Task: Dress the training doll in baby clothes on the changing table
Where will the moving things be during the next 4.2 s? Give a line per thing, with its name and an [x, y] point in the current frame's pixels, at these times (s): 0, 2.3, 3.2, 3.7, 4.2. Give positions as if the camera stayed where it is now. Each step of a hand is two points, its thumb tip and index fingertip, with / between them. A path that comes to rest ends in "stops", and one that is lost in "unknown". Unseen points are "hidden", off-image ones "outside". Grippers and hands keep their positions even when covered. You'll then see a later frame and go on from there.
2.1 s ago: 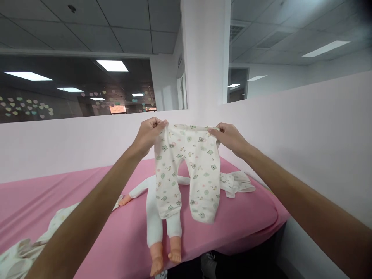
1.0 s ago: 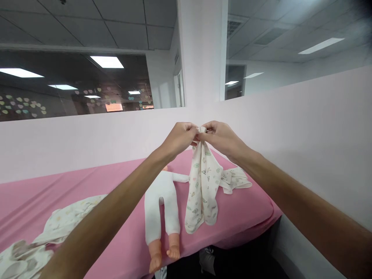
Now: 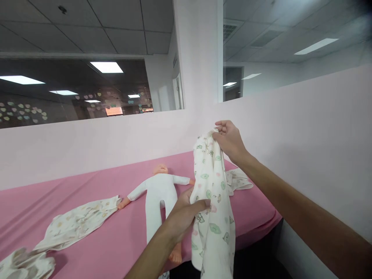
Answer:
white baby pants with green print: [213, 198] [234, 182] [203, 176] stops
white baby shirt with yellow print: [79, 221] [85, 219] [157, 211] [156, 213] [162, 200]
left hand: [212, 202]/[211, 189] [94, 225]/[98, 220] [154, 176]/[153, 168] [148, 175]/[148, 171] [135, 191]/[137, 187]
right hand: [214, 136]/[215, 125] [216, 177]/[220, 173] [150, 189]/[150, 189] [158, 190]/[160, 196] [177, 163]/[178, 168]

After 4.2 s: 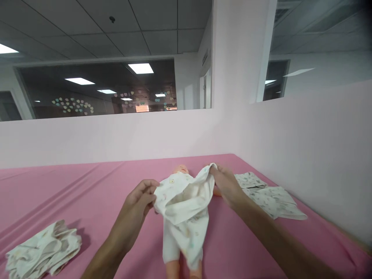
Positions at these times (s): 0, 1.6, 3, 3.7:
white baby shirt with yellow print: [186, 209] [179, 196] [187, 217] [187, 208]
left hand: [158, 193]/[160, 189] [154, 148]/[153, 146] [158, 154]/[156, 151] [183, 187]/[188, 192]
right hand: [207, 168]/[208, 174] [216, 170]/[214, 170] [185, 165]/[185, 172] [193, 138]/[195, 150]

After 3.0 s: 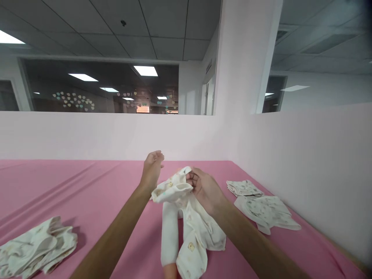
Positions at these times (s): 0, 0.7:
white baby shirt with yellow print: [192, 217] [193, 208]
left hand: [164, 155]/[162, 152] [189, 188]/[193, 193]
right hand: [191, 167]/[190, 174] [203, 143]/[204, 154]

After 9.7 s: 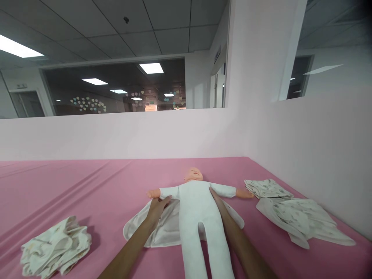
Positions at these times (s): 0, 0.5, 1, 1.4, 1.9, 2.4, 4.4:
white baby shirt with yellow print: [169, 223] [166, 223] [165, 223] [159, 221] [160, 222] [168, 197] hidden
baby training doll: hidden hidden [193, 208] [194, 199] [194, 199] [199, 205] [197, 204]
left hand: [171, 196]/[169, 199] [160, 201]/[160, 201] [157, 200]/[157, 202] [152, 184]/[152, 188] [161, 175]/[160, 177] [171, 217]/[174, 199] [218, 188]/[219, 184]

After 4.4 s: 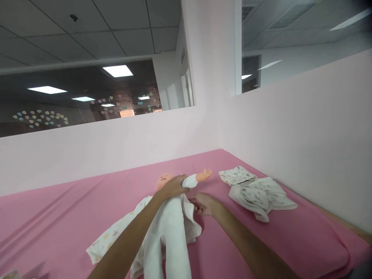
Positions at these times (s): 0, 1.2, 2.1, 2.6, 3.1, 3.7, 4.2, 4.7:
white baby shirt with yellow print: hidden [191, 217] [195, 218] [200, 214] [201, 213] [200, 213] [198, 215] [190, 206]
baby training doll: [170, 213] [169, 216] [171, 214] [175, 217] [176, 218] [173, 216] [176, 216] [170, 218]
left hand: [190, 191]/[191, 186] [188, 190]/[188, 185] [194, 195]/[195, 182] [207, 189]/[202, 188] [205, 196]/[202, 192] [202, 193]/[198, 190] [186, 194]/[187, 196] [151, 226]/[151, 228]

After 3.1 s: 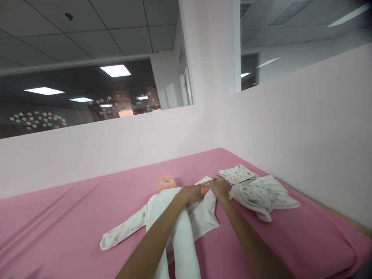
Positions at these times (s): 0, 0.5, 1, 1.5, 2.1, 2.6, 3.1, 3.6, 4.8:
white baby shirt with yellow print: [202, 214] [201, 214] [199, 216] [190, 207] [186, 211] [150, 228] [169, 226] stops
left hand: [205, 197]/[202, 192] [202, 193]/[198, 190] [186, 195]/[187, 196] [151, 228]/[151, 230] [150, 238]/[154, 244] [150, 217]/[147, 212] [156, 210]/[154, 210] [158, 198]/[159, 199] [162, 195]/[166, 197]
right hand: [212, 181]/[210, 183] [206, 184]/[205, 183] [191, 196]/[187, 198] [197, 224]/[204, 226] [191, 228]/[198, 232] [179, 206]/[176, 206] [179, 203]/[179, 206] [174, 191]/[171, 193] [167, 189]/[165, 190]

